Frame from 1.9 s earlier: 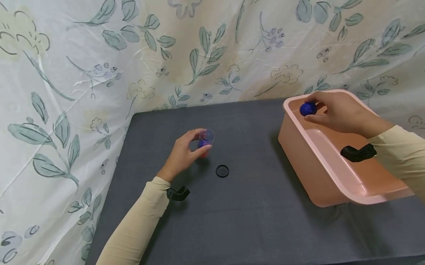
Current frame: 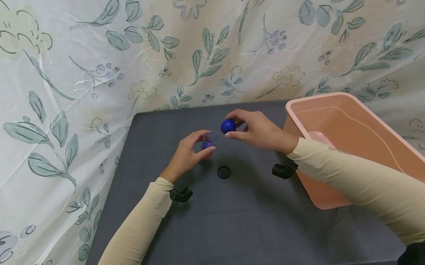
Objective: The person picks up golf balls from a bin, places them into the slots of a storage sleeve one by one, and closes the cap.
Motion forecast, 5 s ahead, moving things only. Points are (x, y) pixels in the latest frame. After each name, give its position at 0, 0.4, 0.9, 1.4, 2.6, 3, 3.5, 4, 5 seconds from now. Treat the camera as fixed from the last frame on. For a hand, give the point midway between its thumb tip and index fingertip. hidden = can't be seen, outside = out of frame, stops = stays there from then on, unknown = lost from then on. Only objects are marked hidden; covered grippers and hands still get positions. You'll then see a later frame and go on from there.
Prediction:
blue golf ball: (228, 127) (221, 129) (216, 132) (213, 135) (210, 140) stops
right hand: (228, 129) (220, 131) (215, 134) (213, 136) (219, 132) (222, 125) (223, 133) (226, 146) (224, 168)

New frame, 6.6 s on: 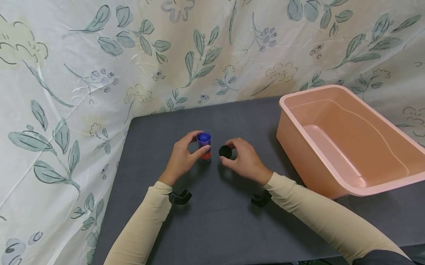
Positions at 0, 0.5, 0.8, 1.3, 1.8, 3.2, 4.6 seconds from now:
blue golf ball: (205, 139) (204, 139) (206, 140) (209, 143) (212, 146) hidden hidden
clear plastic golf ball sleeve: (205, 146) (205, 146) (207, 147) (210, 150) stops
round black cap: (225, 152) (225, 143) (225, 141) (225, 139) (224, 138) (212, 141) (210, 138)
left hand: (207, 140) (207, 140) (208, 141) (212, 143) (215, 147) (212, 144) (210, 139)
right hand: (224, 153) (224, 144) (223, 142) (224, 140) (222, 139) (215, 142) (212, 139)

